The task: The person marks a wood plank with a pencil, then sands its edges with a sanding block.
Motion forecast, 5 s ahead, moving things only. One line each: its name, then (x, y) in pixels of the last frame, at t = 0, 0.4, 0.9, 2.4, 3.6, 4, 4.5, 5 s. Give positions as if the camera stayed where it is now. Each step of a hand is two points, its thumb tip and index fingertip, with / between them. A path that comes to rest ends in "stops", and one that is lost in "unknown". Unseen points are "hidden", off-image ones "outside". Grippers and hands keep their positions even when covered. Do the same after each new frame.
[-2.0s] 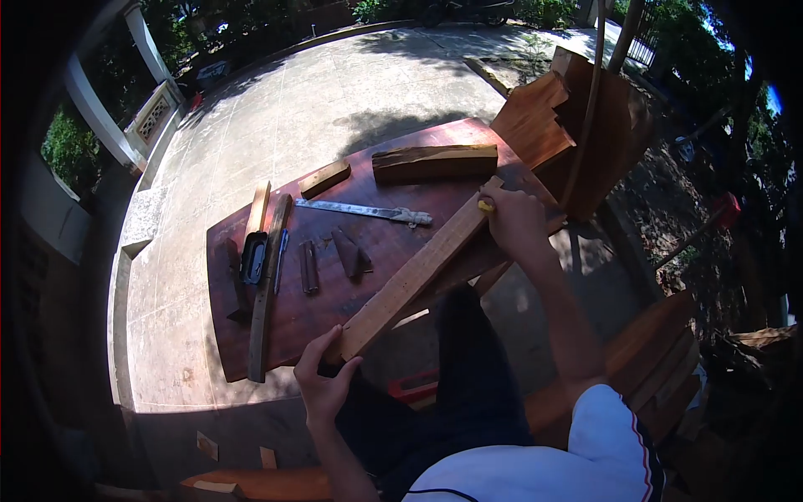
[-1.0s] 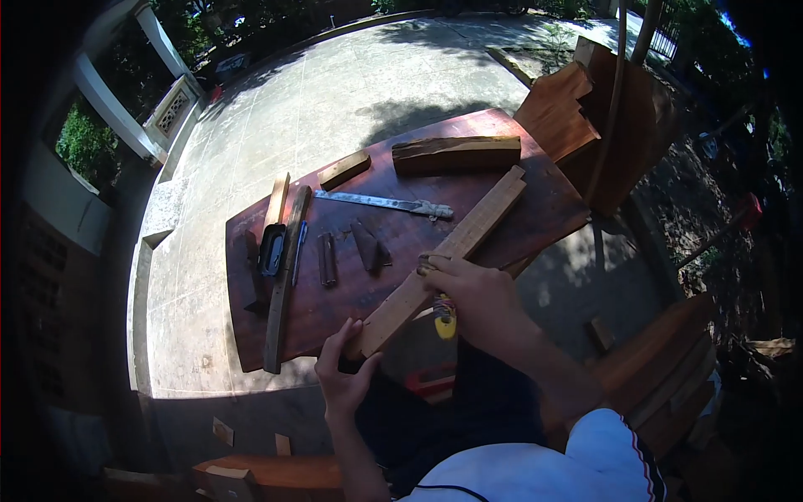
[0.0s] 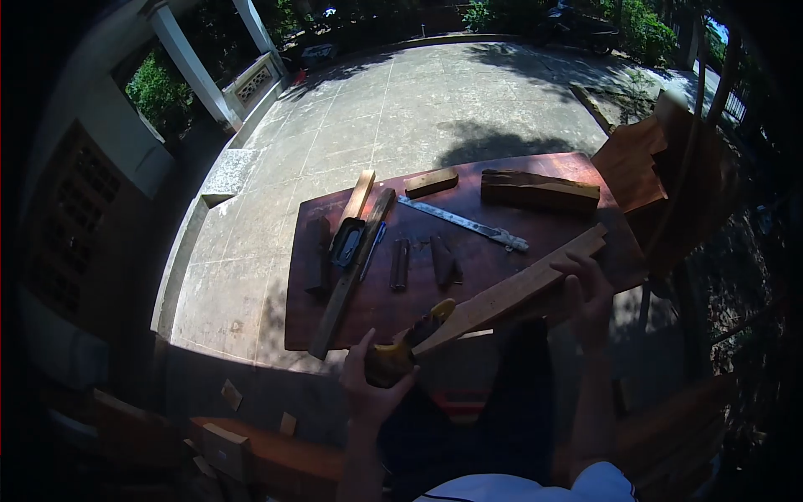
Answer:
yellow-handled paintbrush: (412, 339) (362, 281) (377, 267) (374, 281) stops
dark folded sandpaper block: (444, 262) (444, 262) (444, 262) (501, 344) (485, 381) (477, 383) (493, 397) (478, 395)
left hand: (416, 372)/(372, 332) (375, 319)/(330, 283) (415, 292)/(401, 278) (499, 388)/(505, 358) (495, 399)/(505, 380) (491, 404)/(493, 390) (495, 410)/(502, 399) (490, 400)/(478, 384)
right hand: (561, 280)/(565, 255) (589, 252)/(605, 239) (588, 253)/(603, 239) (499, 399)/(516, 338) (481, 397)/(480, 366) (481, 403)/(480, 370) (481, 403)/(477, 373) (470, 409)/(461, 408)

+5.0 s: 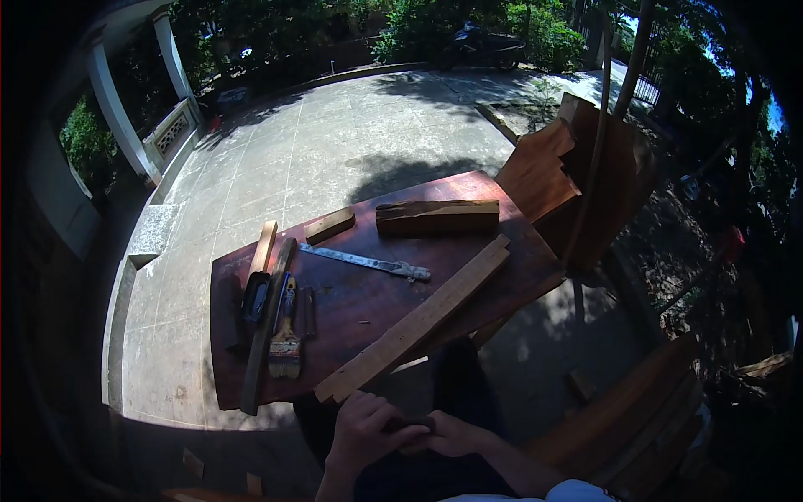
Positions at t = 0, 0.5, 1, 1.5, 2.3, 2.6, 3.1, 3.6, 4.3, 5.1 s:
dark folded sandpaper block: (412, 425) (401, 334) (412, 321) (485, 254) (494, 255) (502, 248) (419, 312) (367, 361) (449, 287) (364, 348)
left hand: (419, 429)/(401, 416) (354, 398)/(327, 372) (354, 396)/(325, 371) (352, 396)/(326, 372) (354, 393)/(332, 373) (354, 393)/(334, 376) (361, 396)/(334, 376) (362, 400)/(289, 374) (360, 400)/(302, 368) (361, 400)/(293, 365)
right hand: (406, 440)/(398, 441) (401, 365)/(385, 335) (405, 354)/(403, 319) (463, 279)/(465, 255) (474, 269)/(478, 249) (495, 254)/(494, 239) (411, 341)/(407, 318) (366, 399)/(357, 373) (430, 311)/(435, 289) (360, 384)/(352, 358)

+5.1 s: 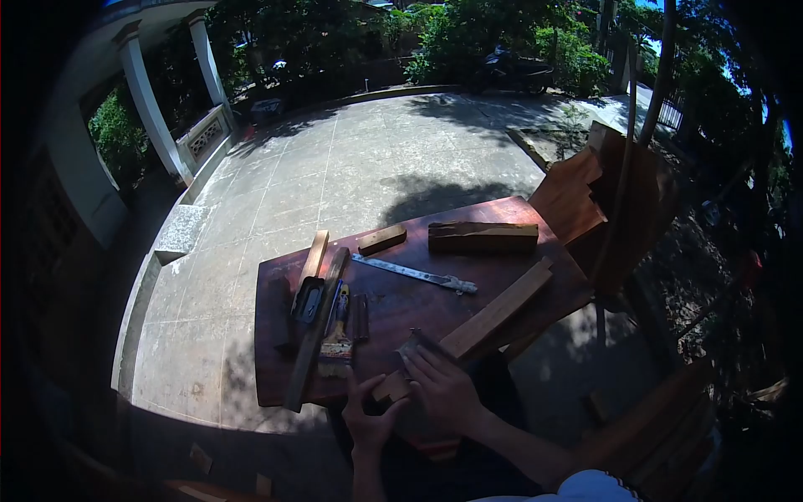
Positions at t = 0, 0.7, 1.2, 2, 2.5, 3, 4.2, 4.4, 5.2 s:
dark folded sandpaper block: (420, 350) (512, 287) (531, 278) (508, 284) (511, 290) (434, 350) (488, 303) (429, 347) (513, 282)
left hand: (408, 401)/(348, 364) (410, 400)/(351, 363) (412, 400)/(354, 362) (412, 402)/(363, 368) stops
right hand: (414, 383)/(408, 359) (500, 300)/(504, 287) (518, 292)/(522, 276) (498, 300)/(499, 287) (504, 306)/(505, 290) (432, 379)/(430, 357) (488, 320)/(486, 303) (424, 380)/(421, 358) (506, 299)/(507, 286)

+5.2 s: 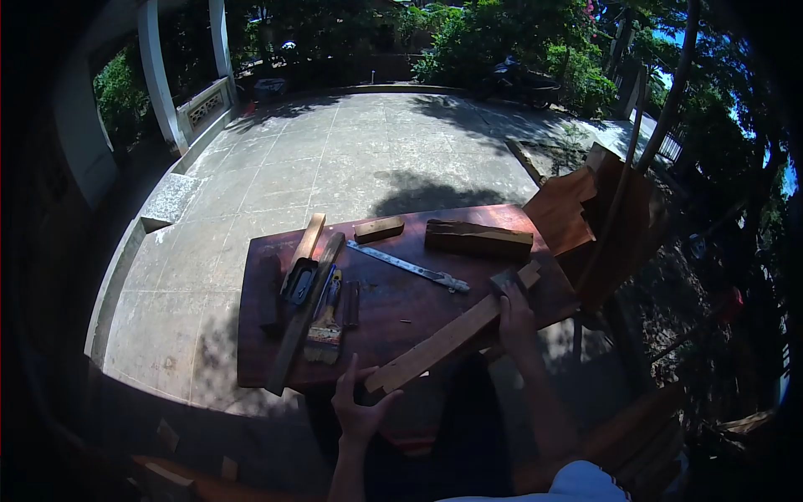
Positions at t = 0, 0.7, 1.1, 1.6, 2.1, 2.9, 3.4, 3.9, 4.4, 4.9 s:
dark folded sandpaper block: (507, 285) (517, 280) (526, 285) (533, 284) (534, 279) (520, 286) (541, 273) (467, 314) (477, 302) (478, 299)
left hand: (401, 394)/(354, 354) (371, 403)/(355, 386) (391, 396)/(386, 387) (406, 397)/(393, 374) (402, 384)/(388, 364) (397, 385)/(384, 366) (400, 385)/(388, 366) stops
right hand: (499, 301)/(500, 288) (511, 302)/(514, 286) (516, 301)/(519, 284) (523, 297)/(528, 278) (520, 285)/(526, 270) (511, 299)/(513, 282) (536, 280)/(535, 267) (472, 335)/(470, 315) (476, 320)/(472, 304) (466, 323)/(471, 304)

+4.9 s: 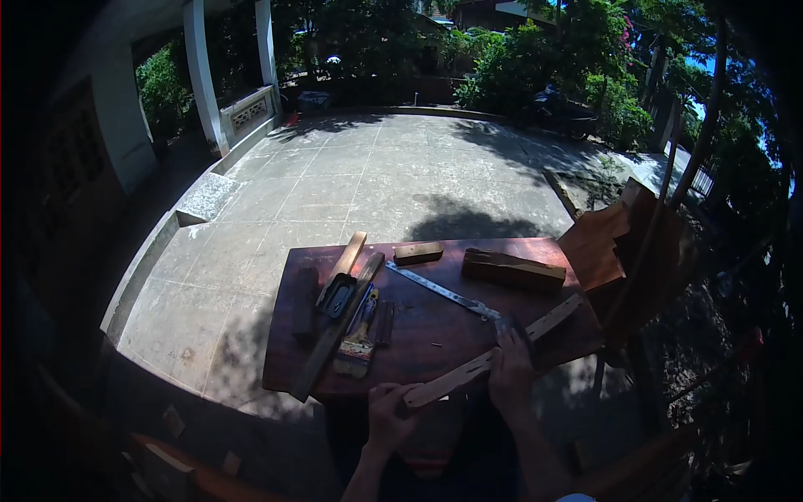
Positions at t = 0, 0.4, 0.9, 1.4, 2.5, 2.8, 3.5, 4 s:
dark folded sandpaper block: (509, 329) (496, 341) (457, 362) (506, 331) (488, 342) (453, 365) (555, 297) (567, 317)
right hand: (495, 351)/(502, 333) (483, 366)/(487, 345) (457, 389)/(457, 368) (497, 352)/(502, 333) (489, 363)/(489, 345) (455, 397)/(452, 375) (554, 311)/(558, 297) (560, 336)/(566, 318)

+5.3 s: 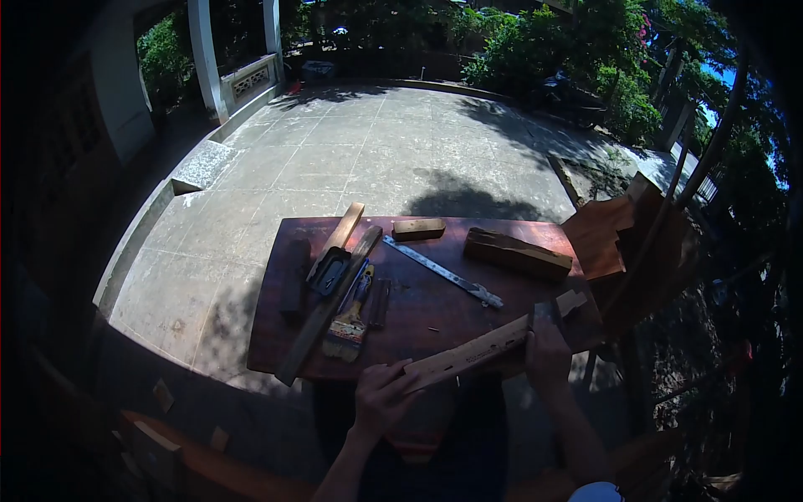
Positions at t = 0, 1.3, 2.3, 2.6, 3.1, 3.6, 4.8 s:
dark folded sandpaper block: (545, 315) (580, 299) (493, 333) (537, 317) (525, 321) (528, 319) (563, 296)
right hand: (533, 334)/(539, 319) (569, 301)/(573, 288) (476, 356)/(482, 333) (516, 333)/(523, 315) (505, 337)/(511, 319) (507, 335)/(515, 315) (556, 304)/(558, 291)

